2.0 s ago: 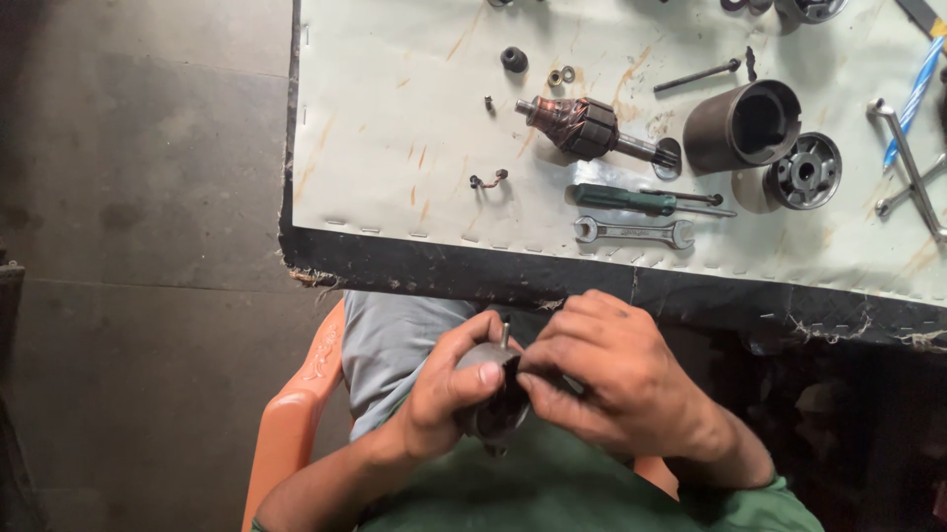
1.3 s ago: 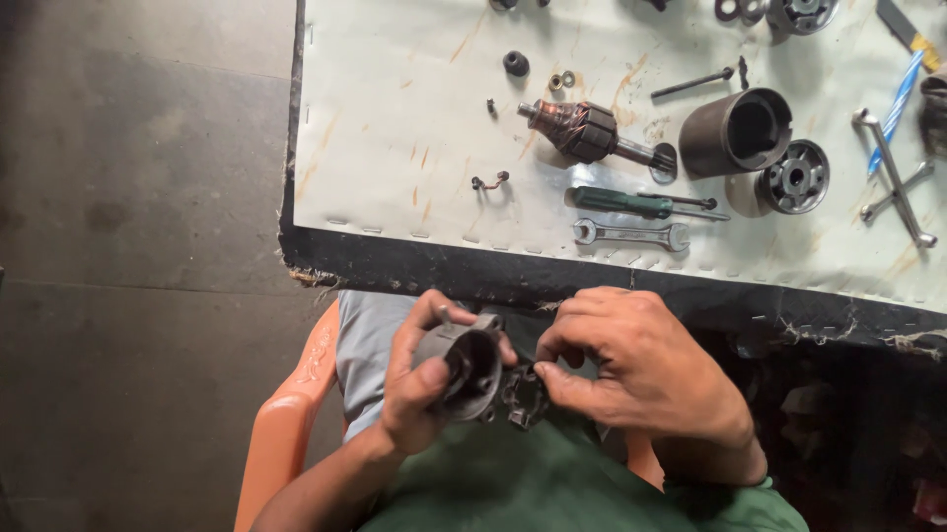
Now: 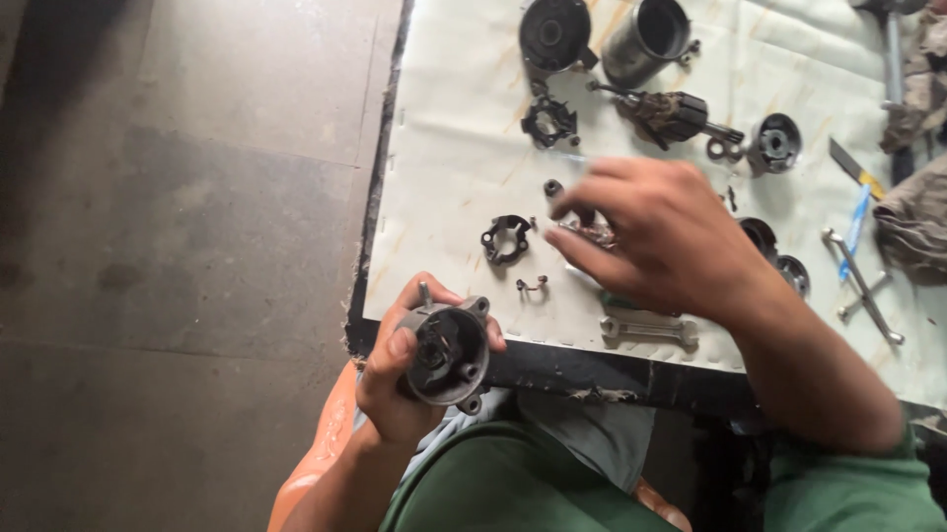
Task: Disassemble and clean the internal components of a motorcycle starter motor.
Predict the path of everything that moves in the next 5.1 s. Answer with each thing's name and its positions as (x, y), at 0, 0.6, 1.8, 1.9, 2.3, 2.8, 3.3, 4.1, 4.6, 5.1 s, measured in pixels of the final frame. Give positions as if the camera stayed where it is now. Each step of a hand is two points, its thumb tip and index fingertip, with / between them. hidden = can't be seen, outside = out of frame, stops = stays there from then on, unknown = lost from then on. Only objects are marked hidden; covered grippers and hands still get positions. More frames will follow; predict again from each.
round metal motor end cap: (444, 353) (502, 344) (453, 343) (453, 344) (457, 345) (458, 346) (481, 379) (516, 383) (525, 388) (525, 388)
terminal bolt with copper brush wire: (425, 296) (470, 306) (549, 303) (556, 278) (545, 191) (528, 187) stops
green-handled screwdriver: (693, 305) (693, 305) (693, 305) (692, 304) (688, 302) (683, 299) (679, 297) (789, 429) (643, 403) (628, 393)
left hand: (403, 339)/(453, 306) (497, 349)/(497, 308) (394, 303)/(466, 304) (394, 304)/(466, 305) (402, 304)/(472, 305) (404, 316)/(460, 306) (427, 308)/(507, 339) (484, 317)/(539, 360) (496, 324)/(547, 364) (494, 323)/(547, 365)
right hand: (552, 244)/(566, 227) (538, 368)/(552, 328) (580, 343)/(583, 331) (588, 315)/(593, 301) (571, 219)/(586, 216) (579, 294)/(581, 278) (696, 314)/(710, 296) (795, 429)/(802, 404) (638, 410)/(658, 383) (622, 402)/(636, 376)

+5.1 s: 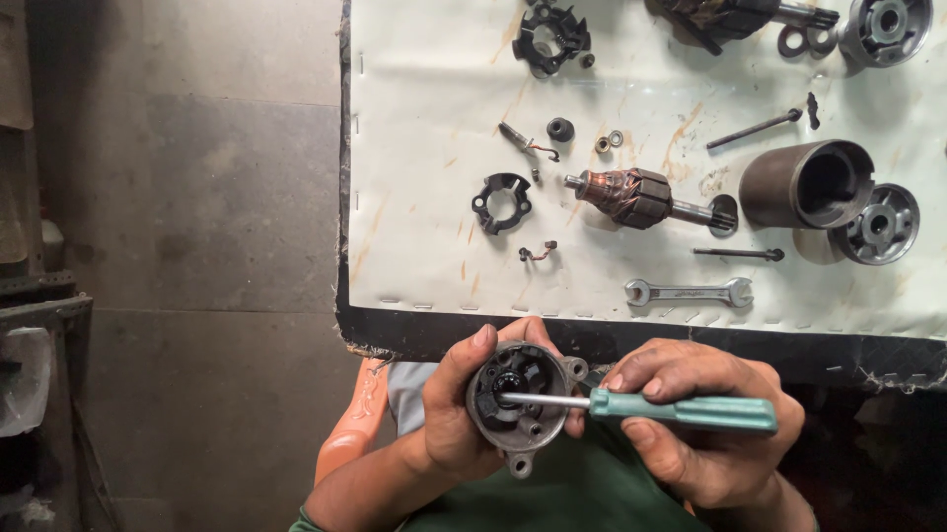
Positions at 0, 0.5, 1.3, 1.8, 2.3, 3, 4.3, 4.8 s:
round metal motor end cap: (519, 398) (520, 397) (514, 390) (521, 377) (524, 378) (520, 379) (459, 251) (533, 216)
green-handled screwdriver: (639, 408) (633, 402) (709, 424) (621, 464) (610, 459) (577, 461) (792, 364) (823, 343)
small black insulator piece: hidden hidden hidden (501, 349) (506, 350) (502, 351) hidden (511, 242)
left hand: (480, 325)/(547, 366) (482, 326)/(548, 366) (467, 331)/(538, 350) (446, 382)/(508, 323) (449, 377)/(510, 326) (445, 373)/(507, 327) (499, 260)/(450, 206) (590, 257)/(541, 146)
right hand: (632, 418)/(650, 386) (631, 417)/(646, 386) (705, 437)/(749, 408) (593, 479)/(646, 474) (589, 475)/(634, 470) (560, 473)/(595, 487) (770, 360)/(817, 350) (785, 342)/(810, 328)

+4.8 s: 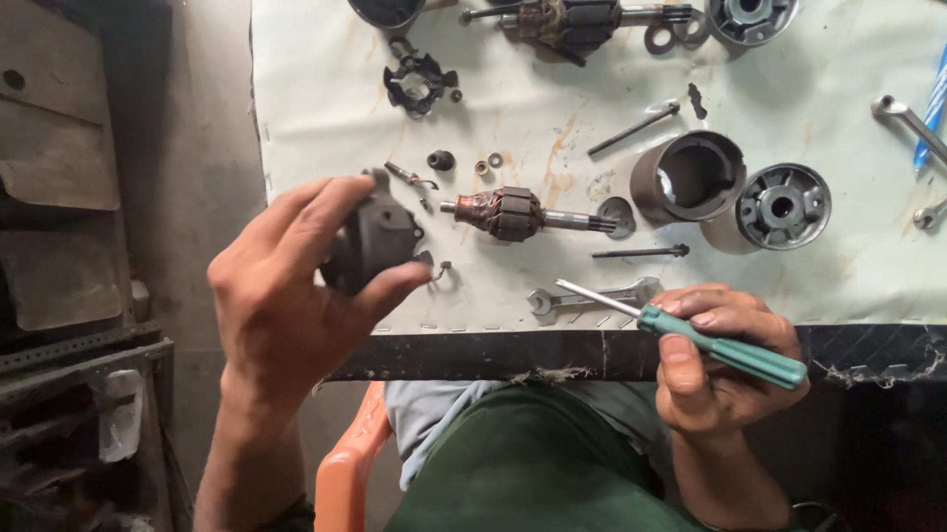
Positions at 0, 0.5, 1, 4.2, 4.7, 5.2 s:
round metal motor end cap: (370, 244) (377, 348) (456, 399) hidden hidden (446, 386)
green-handled screwdriver: (678, 331) (676, 322) (613, 322) hidden outside outside
left hand: (437, 273)/(366, 184) (298, 304)/(394, 289) (380, 342)/(482, 353) unknown
right hand: (676, 333)/(710, 316) (680, 325)/(708, 313) (614, 341)/(650, 331) outside outside outside

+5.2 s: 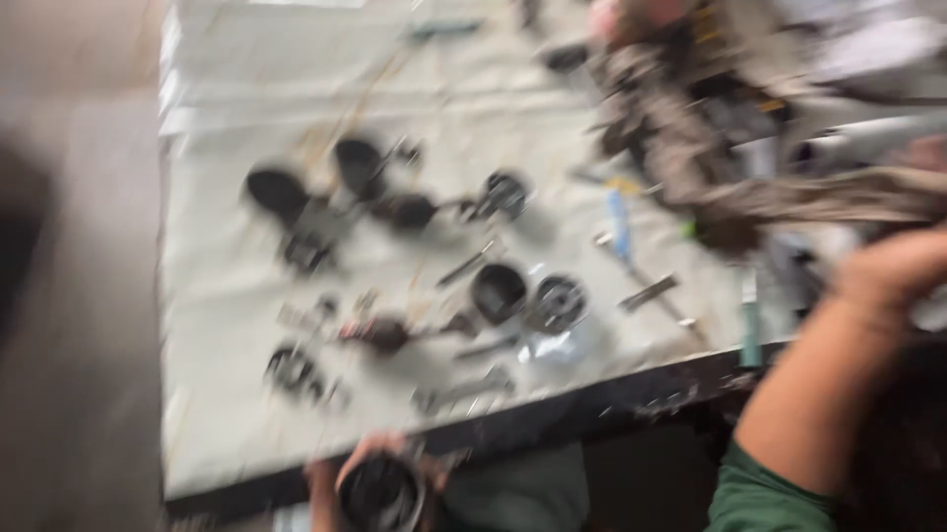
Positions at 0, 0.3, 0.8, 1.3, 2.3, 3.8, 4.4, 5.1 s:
round metal motor end cap: (380, 491) (439, 487) (490, 469) (480, 463) (482, 478) (481, 496) (479, 501) (468, 489)
dirty brown rag: (747, 185) (709, 222) (669, 269) (666, 275) (670, 297) (657, 309) stops
left hand: (324, 486)/(402, 487) (366, 452)/(458, 452) (440, 416)/(487, 441) (471, 449)/(476, 435) (481, 467)/(476, 440) (457, 463)/(474, 463) (460, 488)/(478, 468) (443, 499)/(459, 447)
right hand: (880, 180)/(873, 163) (748, 323)/(739, 297) (571, 453)/(522, 441) (555, 482)/(522, 466) (544, 495)/(508, 483) outside/(500, 531) outside/(525, 506) outside/(505, 516)

